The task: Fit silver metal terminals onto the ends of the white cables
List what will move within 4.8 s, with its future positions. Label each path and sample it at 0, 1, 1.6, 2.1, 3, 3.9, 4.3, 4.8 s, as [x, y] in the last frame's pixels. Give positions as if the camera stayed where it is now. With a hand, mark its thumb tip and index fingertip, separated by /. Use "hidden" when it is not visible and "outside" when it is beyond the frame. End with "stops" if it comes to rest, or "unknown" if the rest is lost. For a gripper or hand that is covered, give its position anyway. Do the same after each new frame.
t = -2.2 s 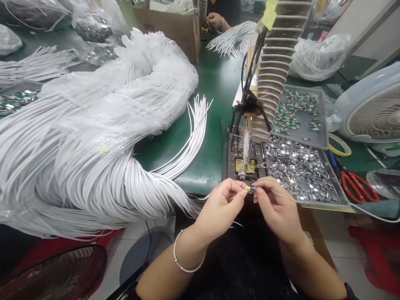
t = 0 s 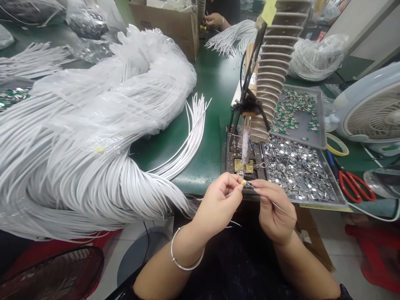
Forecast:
thin solder wire: [276, 206] [270, 195] stops
single white cable: [240, 185] [238, 178] stops
left hand: [243, 185]/[239, 192] [241, 180]/[239, 186] [241, 178]/[237, 184] [241, 178]/[237, 185] [242, 181]/[236, 188] [241, 177]/[237, 183] stops
right hand: [261, 197]/[254, 193] [258, 189]/[251, 185] stops

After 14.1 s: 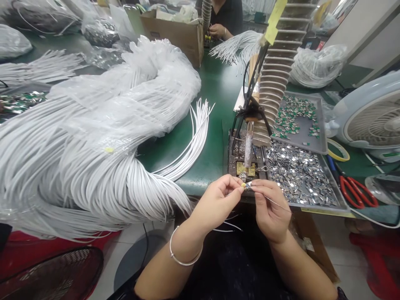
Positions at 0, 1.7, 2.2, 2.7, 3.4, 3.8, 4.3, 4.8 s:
small bunch of white cables: [199, 143] [187, 105] [152, 51] outside [239, 271] [227, 224] [234, 199] [224, 189]
thin solder wire: [270, 200] hidden hidden hidden [294, 240] [310, 235] [304, 188] [292, 177]
left hand: [242, 188]/[239, 194] [198, 113]/[197, 119] [209, 38]/[202, 66] [290, 288]/[290, 281] [242, 269]/[228, 270] [234, 214]/[231, 219] [242, 204]/[238, 204] [239, 197]/[235, 194]

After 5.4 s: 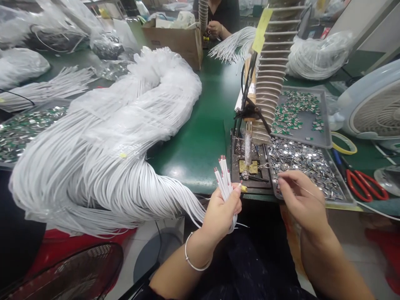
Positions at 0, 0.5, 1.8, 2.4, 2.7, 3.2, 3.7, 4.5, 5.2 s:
small bunch of white cables: [226, 183] [225, 182] [230, 183] [230, 183] [229, 180] [229, 179] [230, 176] [228, 172] [226, 165]
thin solder wire: [299, 187] [278, 196] [275, 196] [273, 195] [280, 201] [276, 204] [276, 198] [275, 194] [272, 188]
silver metal terminal: [278, 178] [259, 189] [253, 191] [254, 192] [253, 190] [251, 187] [251, 184] [251, 179] [249, 174]
left hand: [242, 186]/[240, 189] [244, 183]/[241, 189] [247, 188]/[244, 194] [247, 191]/[243, 197] [246, 188]/[243, 192] [245, 186]/[244, 190] [245, 185]/[245, 187] [247, 182]/[245, 184] [243, 176]/[243, 178]
right hand: [281, 181]/[277, 178] [263, 190]/[259, 192] [256, 191]/[253, 191] [261, 191]/[253, 184] [275, 200]/[278, 185] [264, 200]/[258, 195] [267, 196]/[259, 192] [267, 194]/[260, 189] [264, 187]/[256, 183]

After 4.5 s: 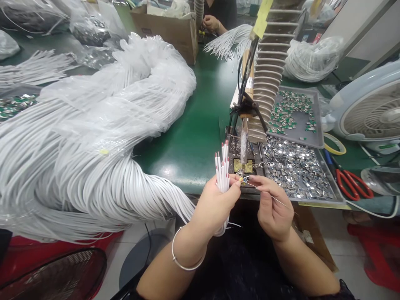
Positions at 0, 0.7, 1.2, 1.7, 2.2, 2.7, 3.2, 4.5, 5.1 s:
small bunch of white cables: [223, 172] [220, 165] [220, 164] [220, 164] [220, 163] [219, 162] [222, 167] [220, 166] [222, 170]
thin solder wire: [270, 195] [267, 189] [266, 188] [265, 188] [265, 188] [265, 189] [264, 191] [265, 188] [265, 191]
left hand: [242, 182]/[239, 185] [238, 176]/[238, 178] [238, 175]/[236, 179] [238, 175]/[237, 178] [238, 175]/[236, 178] [238, 174]/[235, 177] [238, 178]/[237, 179] [241, 177]/[236, 180] [239, 180]/[237, 183]
right hand: [262, 194]/[255, 190] [259, 187]/[251, 183] [259, 187]/[252, 183] [257, 188]/[251, 182] [256, 186]/[249, 181] [253, 185]/[248, 179] [255, 188]/[249, 183] stops

